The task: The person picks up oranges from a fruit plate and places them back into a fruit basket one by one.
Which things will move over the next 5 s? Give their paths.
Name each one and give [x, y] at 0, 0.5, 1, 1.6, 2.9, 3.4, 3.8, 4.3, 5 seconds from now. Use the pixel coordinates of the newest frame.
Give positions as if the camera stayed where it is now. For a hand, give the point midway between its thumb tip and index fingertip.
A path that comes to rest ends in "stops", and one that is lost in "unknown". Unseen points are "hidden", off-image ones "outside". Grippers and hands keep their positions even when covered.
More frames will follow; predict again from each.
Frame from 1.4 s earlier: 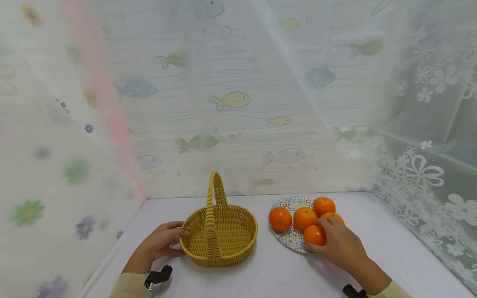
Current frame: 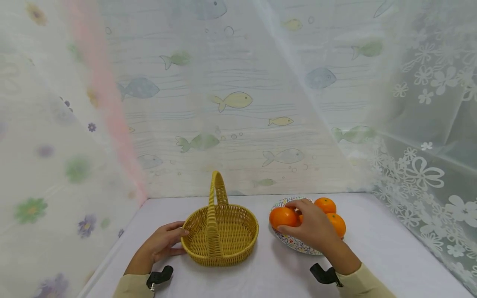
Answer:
smooth reddish orange: [285, 220] [269, 216] [254, 217] [244, 226] [240, 235] stops
right hand: [279, 218] [263, 214] [248, 215] [240, 225] [239, 234] [244, 225] [256, 215] [269, 205] [279, 211]

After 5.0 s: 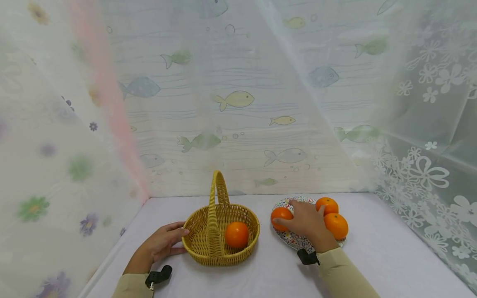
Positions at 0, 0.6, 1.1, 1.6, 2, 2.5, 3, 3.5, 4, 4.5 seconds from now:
smooth reddish orange: [237, 235] [237, 235] [237, 235] [237, 235] [237, 235] [237, 235] [237, 235] [229, 236] [214, 235] [213, 236]
smooth reddish orange: [282, 219] [282, 219] [280, 213] [277, 210] [270, 210] [261, 212] [252, 216] [247, 219] [242, 223] [236, 228]
right hand: [280, 211] [279, 215] [277, 209] [273, 206] [266, 207] [256, 210] [248, 213] [242, 217] [237, 221] [230, 225]

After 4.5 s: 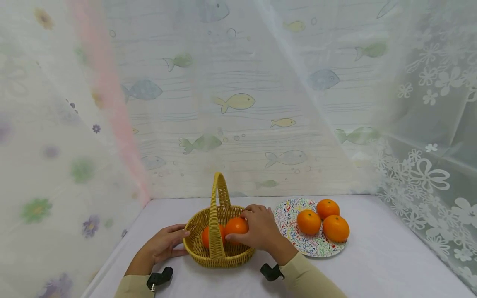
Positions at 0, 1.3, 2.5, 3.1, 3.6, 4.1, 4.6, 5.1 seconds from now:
smooth reddish orange: [237, 229] [232, 237] [232, 240] stops
right hand: [231, 227] [227, 234] [227, 235] [238, 230] [254, 224] [271, 214] [284, 214] [293, 214]

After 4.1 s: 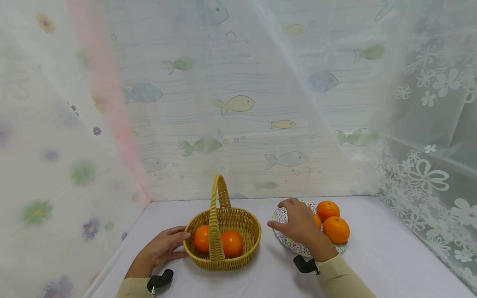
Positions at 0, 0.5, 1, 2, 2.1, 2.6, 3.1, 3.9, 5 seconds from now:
orange with dark stem spot: [311, 223] [309, 224] [308, 224] [308, 221] [308, 220] [303, 214] [299, 209] [287, 211] [261, 210]
right hand: [272, 216] [284, 215] [294, 215] [302, 221] [302, 220] [298, 211] [293, 205] [279, 207] [253, 208]

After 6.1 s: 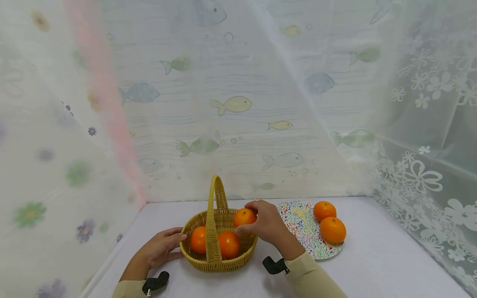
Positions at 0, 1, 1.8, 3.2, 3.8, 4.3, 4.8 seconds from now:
orange with dark stem spot: [245, 221] [241, 227] [241, 230] [242, 234] stops
right hand: [237, 218] [234, 225] [234, 227] [243, 223] [255, 212] [289, 211] [311, 210]

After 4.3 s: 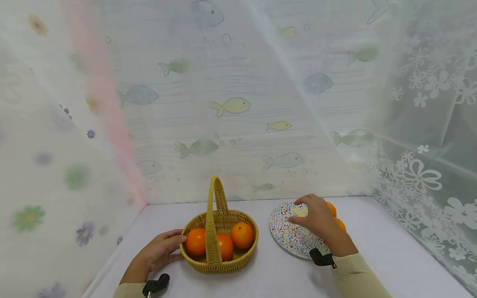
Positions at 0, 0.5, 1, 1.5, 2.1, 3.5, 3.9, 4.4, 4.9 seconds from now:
large orange: [335, 230] [335, 230] [335, 230] [333, 230] [332, 228] [308, 213] [290, 208] [276, 211] [263, 218]
right hand: [289, 212] [311, 211] [325, 217] [326, 226] [327, 225] [301, 210] [283, 205] [270, 207] [257, 215]

